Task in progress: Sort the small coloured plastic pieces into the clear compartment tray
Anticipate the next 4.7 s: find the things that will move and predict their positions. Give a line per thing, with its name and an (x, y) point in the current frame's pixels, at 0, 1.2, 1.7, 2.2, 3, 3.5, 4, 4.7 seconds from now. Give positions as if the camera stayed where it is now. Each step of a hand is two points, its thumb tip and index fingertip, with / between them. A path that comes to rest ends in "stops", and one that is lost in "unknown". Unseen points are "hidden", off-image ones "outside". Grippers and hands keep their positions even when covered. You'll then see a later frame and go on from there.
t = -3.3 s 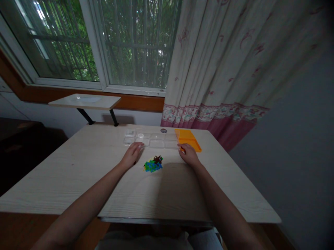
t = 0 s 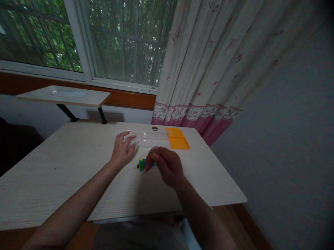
small green plastic piece: hidden hidden hidden hidden hidden (138, 160) (147, 156) (153, 149)
left hand: (135, 144)/(136, 137) (141, 157)/(140, 158) (143, 172)/(139, 162) (143, 167)/(140, 162) (137, 163)/(135, 162) (137, 160)/(134, 161) (146, 158)/(143, 159) (144, 155)/(146, 153)
right hand: (151, 169)/(147, 168) (151, 156)/(148, 155) (155, 150)/(159, 156) (157, 149)/(159, 155) (155, 153)/(154, 154) (150, 157)/(149, 156) (148, 160)/(146, 157) (156, 150)/(154, 151)

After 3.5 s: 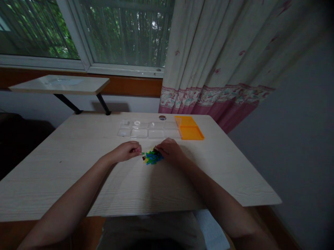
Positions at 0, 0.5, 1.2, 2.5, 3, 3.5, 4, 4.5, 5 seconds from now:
small green plastic piece: (142, 153) (153, 149) (160, 140) hidden hidden hidden hidden (179, 136) (179, 136)
left hand: (142, 153)/(139, 154) (151, 151)/(149, 152) (149, 148)/(152, 145) (149, 150)/(151, 151) (152, 152)/(152, 152) (152, 153)/(152, 152) (152, 151)/(152, 151) (148, 143)/(147, 144) (150, 146)/(149, 147)
right hand: (157, 149)/(156, 149) (155, 154)/(152, 150) (163, 142)/(162, 142) (178, 134)/(176, 131) (166, 138)/(163, 137) (166, 139)/(163, 138) (165, 139)/(163, 139) (157, 147)/(154, 143) (155, 148)/(152, 146)

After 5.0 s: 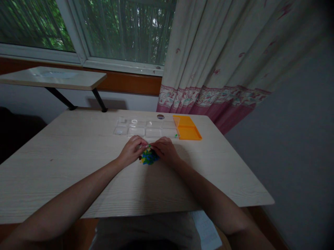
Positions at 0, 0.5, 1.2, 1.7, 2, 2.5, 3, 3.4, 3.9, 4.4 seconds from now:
small green plastic piece: (148, 146) (149, 147) (171, 132) (172, 133) stops
left hand: (147, 146)/(146, 146) (148, 147)/(147, 148) (147, 145)/(148, 143) (146, 145)/(147, 144) (146, 145)/(147, 144) (147, 145)/(147, 145) (147, 146)/(147, 146) (147, 151)/(148, 151) (150, 162)/(150, 156) (149, 156)/(151, 154)
right hand: (152, 148)/(149, 145) (152, 148)/(150, 148) (173, 133)/(171, 133) (175, 134)/(174, 134) (175, 135)/(174, 135) (175, 134)/(173, 134) (175, 133)/(174, 133) (168, 136)/(166, 137) stops

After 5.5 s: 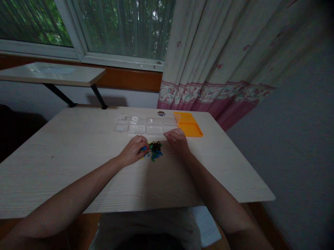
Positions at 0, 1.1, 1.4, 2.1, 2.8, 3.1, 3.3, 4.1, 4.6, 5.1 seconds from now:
small green plastic piece: hidden (148, 142) (149, 143) (156, 141) (175, 130) (174, 131) (173, 131) hidden hidden hidden
left hand: (150, 151)/(149, 150) (149, 142)/(148, 145) (150, 143)/(149, 145) (147, 141)/(149, 143) (146, 140)/(148, 142) (146, 140)/(148, 142) (145, 140)/(148, 142) (152, 159)/(155, 154) stops
right hand: (166, 134)/(164, 135) (152, 146)/(149, 143) (152, 146)/(150, 144) (157, 139)/(157, 140) (177, 129)/(177, 130) (177, 129)/(176, 130) (177, 129)/(176, 130) (172, 131)/(170, 133) stops

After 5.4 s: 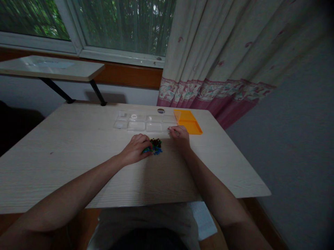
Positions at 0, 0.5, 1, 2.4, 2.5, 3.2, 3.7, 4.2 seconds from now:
small green plastic piece: hidden hidden hidden (148, 140) (148, 140) (175, 126) (174, 127) (173, 129)
left hand: (152, 154)/(152, 149) (151, 151)/(151, 149) (153, 151)/(149, 150) (148, 140)/(148, 144) (148, 139)/(148, 144) (146, 137)/(149, 140) stops
right hand: (170, 128)/(168, 130) (170, 128)/(168, 130) (170, 128)/(168, 131) (151, 144)/(149, 143) (151, 144)/(149, 144) (178, 126)/(177, 126) stops

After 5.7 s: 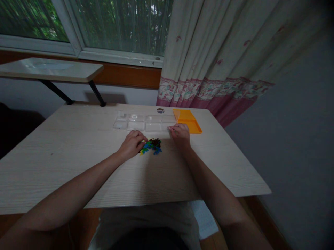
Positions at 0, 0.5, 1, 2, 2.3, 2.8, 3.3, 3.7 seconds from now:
left hand: (146, 142)/(147, 141) (147, 144)/(148, 143) (146, 143)/(146, 143) (146, 138)/(146, 141) (146, 138)/(146, 140) (146, 143)/(144, 143) (145, 136)/(145, 138) (146, 135)/(145, 139)
right hand: (170, 128)/(168, 128) (170, 128)/(168, 129) (170, 128)/(168, 129) (151, 143)/(149, 139) (153, 141)/(151, 140) (154, 140)/(152, 139) (151, 141)/(149, 138) (150, 140)/(149, 138)

